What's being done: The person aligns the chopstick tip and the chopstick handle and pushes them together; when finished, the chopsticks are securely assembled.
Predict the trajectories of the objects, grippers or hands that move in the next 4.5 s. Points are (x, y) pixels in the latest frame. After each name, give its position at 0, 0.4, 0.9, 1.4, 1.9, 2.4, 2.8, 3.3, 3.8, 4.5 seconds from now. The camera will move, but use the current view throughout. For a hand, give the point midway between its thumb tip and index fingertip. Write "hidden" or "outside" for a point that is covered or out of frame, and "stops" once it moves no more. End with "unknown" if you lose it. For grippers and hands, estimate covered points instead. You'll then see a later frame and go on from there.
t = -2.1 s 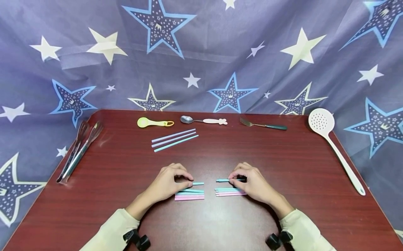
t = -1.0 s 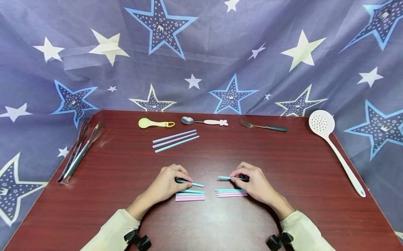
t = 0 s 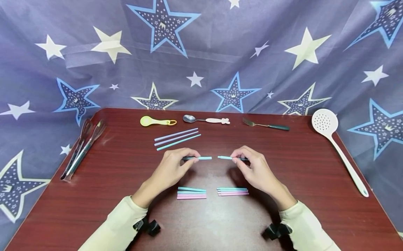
teal chopstick handle: (197, 158) (199, 160) (200, 161) (200, 162) (201, 162) (202, 164) (202, 165) (202, 165) (190, 161) (169, 150)
teal chopstick tip: (233, 158) (231, 160) (230, 161) (229, 163) (229, 164) (229, 164) (228, 164) (228, 163) (217, 160) (193, 144)
left hand: (195, 158) (197, 160) (198, 161) (198, 162) (200, 162) (200, 164) (202, 165) (202, 165) (186, 160) (169, 149)
right hand: (228, 159) (226, 161) (225, 163) (224, 164) (223, 165) (222, 165) (222, 165) (222, 164) (228, 161) (226, 182)

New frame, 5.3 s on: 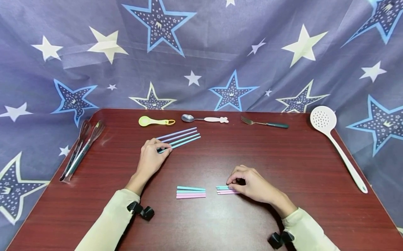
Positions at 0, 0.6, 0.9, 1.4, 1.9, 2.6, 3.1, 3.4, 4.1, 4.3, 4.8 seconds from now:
teal chopstick handle: (191, 188) (191, 188) (191, 188) (192, 187) (192, 182) (191, 180) (194, 166) (196, 159) (198, 159) stops
teal chopstick tip: (229, 187) (230, 186) (229, 186) (230, 185) (231, 183) (233, 178) (233, 166) (231, 162) stops
left hand: (168, 148) (176, 154) (190, 177) (191, 184) (191, 182) (190, 180) (192, 167) (193, 159) (196, 159) stops
right hand: (224, 185) (225, 185) (224, 185) (224, 184) (224, 182) (226, 178) (227, 165) (225, 162) stops

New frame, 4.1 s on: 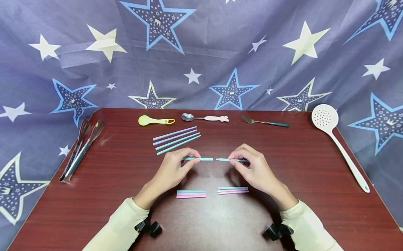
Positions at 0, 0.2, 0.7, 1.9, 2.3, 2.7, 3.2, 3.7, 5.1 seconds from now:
teal chopstick handle: (198, 159) (199, 160) (199, 160) (200, 161) (201, 161) (204, 162) (205, 163) (206, 164) (179, 159)
teal chopstick tip: (232, 160) (231, 160) (230, 160) (230, 161) (230, 161) (229, 162) (229, 163) (228, 165) (208, 154)
left hand: (196, 159) (197, 160) (197, 160) (197, 160) (199, 161) (203, 162) (202, 163) (204, 164) (172, 162)
right hand: (225, 160) (225, 160) (224, 162) (224, 161) (224, 162) (220, 162) (219, 164) (218, 165) (228, 167)

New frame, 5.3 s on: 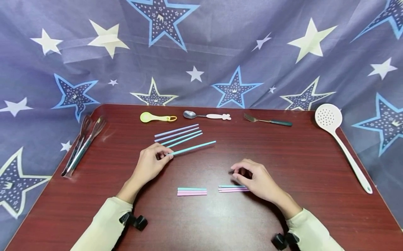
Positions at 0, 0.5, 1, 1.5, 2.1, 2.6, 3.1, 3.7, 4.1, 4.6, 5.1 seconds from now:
teal chopstick tip: (203, 145) (197, 140) (194, 140) stops
teal chopstick handle: (192, 189) (192, 189) (192, 189) (192, 189) (194, 188) (193, 186) (192, 176) (198, 158) (201, 160) (203, 161) (206, 161)
teal chopstick tip: (233, 186) (233, 186) (233, 186) (233, 186) (233, 187) (234, 185) (238, 174) (235, 158) (233, 159) (231, 161) (231, 162)
left hand: (169, 154) (165, 152) (162, 153) (191, 187) (191, 188) (190, 187) (191, 177) (197, 159) (199, 161) (201, 162) (204, 162)
right hand: (228, 173) (227, 184) (227, 185) (226, 186) (227, 187) (228, 186) (232, 174) (229, 159) (227, 160) (225, 162) (223, 162)

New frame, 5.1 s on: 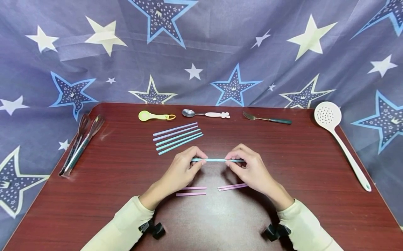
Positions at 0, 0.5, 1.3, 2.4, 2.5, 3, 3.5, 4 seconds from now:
teal chopstick handle: (205, 160) (207, 161) (199, 163) (174, 155) (173, 155) (172, 151) stops
teal chopstick tip: (230, 160) (230, 162) (228, 160) (200, 148) (198, 147) (194, 142) stops
left hand: (203, 160) (204, 161) (186, 164) (160, 158) (160, 158) (157, 157) (163, 159) (188, 185)
right hand: (222, 161) (221, 162) (223, 161) (226, 183) (225, 184) stops

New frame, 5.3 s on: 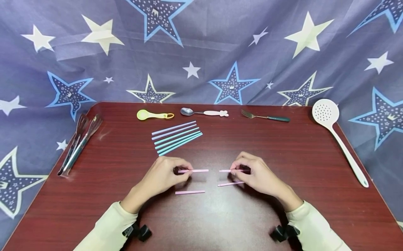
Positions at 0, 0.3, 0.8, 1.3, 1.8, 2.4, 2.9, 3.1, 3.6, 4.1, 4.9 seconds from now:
pink chopstick handle: (193, 171) (196, 161) (200, 160) (201, 161) (202, 161) (203, 162) (201, 163) (201, 164) (198, 165) (183, 156) (172, 153)
pink chopstick tip: (234, 171) (235, 160) (234, 159) (231, 160) (231, 160) (230, 161) (228, 163) (229, 163) (227, 163) (210, 151) (195, 142)
left hand: (187, 172) (191, 162) (195, 160) (196, 161) (198, 162) (199, 163) (199, 165) (198, 165) (189, 166) (174, 158) (167, 154)
right hand: (228, 171) (228, 162) (227, 160) (226, 161) (226, 161) (223, 163) (222, 164) (221, 165) (222, 164) (232, 162) (224, 183)

